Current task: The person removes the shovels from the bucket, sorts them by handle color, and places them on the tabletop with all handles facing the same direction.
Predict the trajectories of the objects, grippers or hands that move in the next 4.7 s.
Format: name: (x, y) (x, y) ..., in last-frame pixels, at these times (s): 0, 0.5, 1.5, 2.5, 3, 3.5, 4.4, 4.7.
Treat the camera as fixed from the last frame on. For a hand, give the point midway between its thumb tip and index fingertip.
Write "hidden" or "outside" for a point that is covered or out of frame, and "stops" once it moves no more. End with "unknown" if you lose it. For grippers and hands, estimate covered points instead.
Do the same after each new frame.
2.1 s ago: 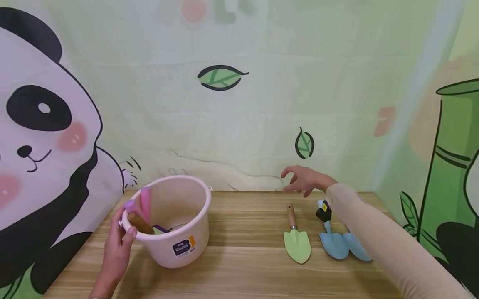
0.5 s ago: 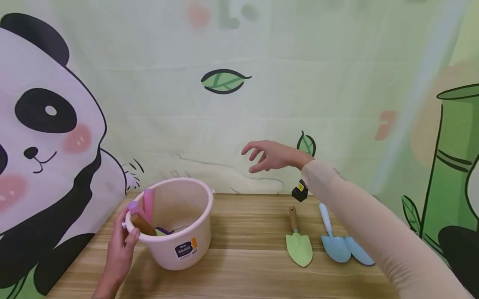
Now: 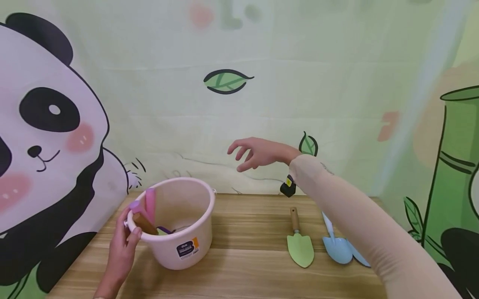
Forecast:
right hand: (231, 162) (214, 164) (176, 179) (148, 205) (145, 214) (144, 217) (145, 221) (145, 221)

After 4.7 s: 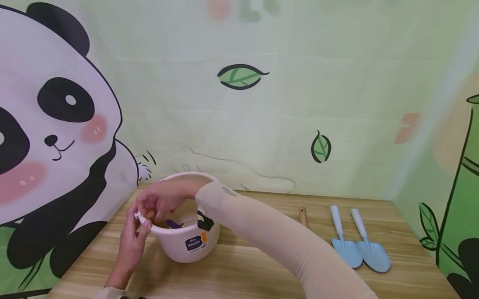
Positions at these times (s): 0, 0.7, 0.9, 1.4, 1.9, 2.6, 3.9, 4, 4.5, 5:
green shovel with wooden handle: (160, 223) (170, 222) (172, 218) (176, 208) (183, 193) (199, 161) (245, 157) (248, 158) (263, 169) (274, 184)
right hand: (156, 214) (165, 199) (167, 195) (173, 183) (181, 167) (198, 137) (241, 130) (243, 131) (258, 143) (267, 157)

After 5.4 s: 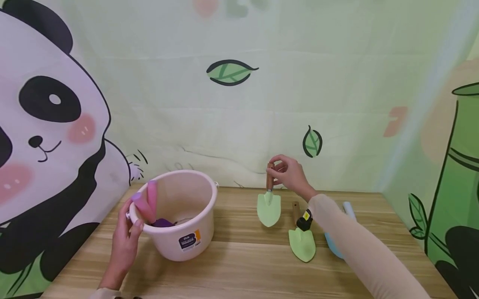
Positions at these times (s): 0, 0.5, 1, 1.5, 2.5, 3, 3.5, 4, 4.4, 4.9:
green shovel with wooden handle: (269, 194) (272, 211) (275, 217) (276, 225) (276, 230) stops
right hand: (263, 166) (265, 180) (267, 188) (267, 195) (268, 201) (268, 201) (268, 196) (265, 191) (261, 188) (257, 185)

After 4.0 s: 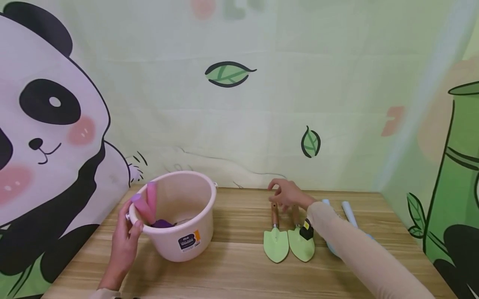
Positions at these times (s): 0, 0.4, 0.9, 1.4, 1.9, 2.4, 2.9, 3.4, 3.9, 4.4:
right hand: (264, 191) (260, 188) (256, 185) (252, 180) (243, 174) (233, 167) (218, 161) (196, 165) (179, 172) (160, 182)

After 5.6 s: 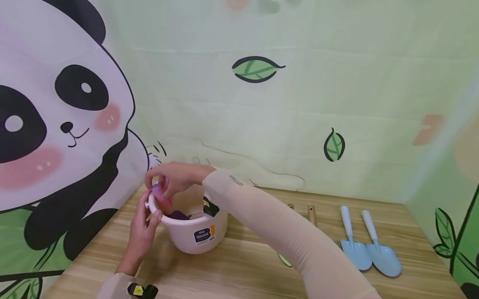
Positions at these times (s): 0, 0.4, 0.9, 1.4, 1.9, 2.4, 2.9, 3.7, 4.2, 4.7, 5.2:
purple shovel with pink handle: (168, 209) (168, 210) (168, 211) (167, 209) (168, 204) (173, 194) (179, 180) (201, 148) (230, 138) (246, 140) (258, 152)
right hand: (160, 192) (160, 192) (160, 192) (163, 189) (167, 180) (170, 169) (177, 152) (202, 118) (229, 107) (246, 109) (258, 122)

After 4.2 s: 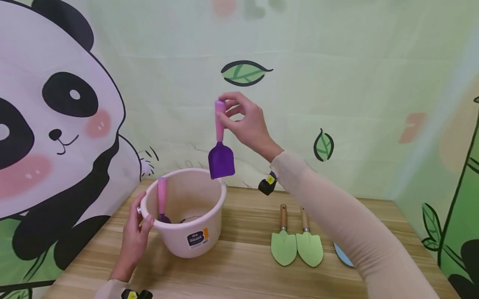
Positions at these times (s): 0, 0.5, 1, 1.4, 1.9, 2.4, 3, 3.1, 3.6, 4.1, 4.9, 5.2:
purple shovel with pink handle: (220, 141) (237, 142) (249, 154) (260, 169) (261, 189) (258, 205) (259, 214) (259, 216) (260, 223) stops
right hand: (218, 111) (235, 112) (248, 124) (259, 140) (260, 159) (258, 173) (258, 182) (258, 183) (258, 191) (258, 192) stops

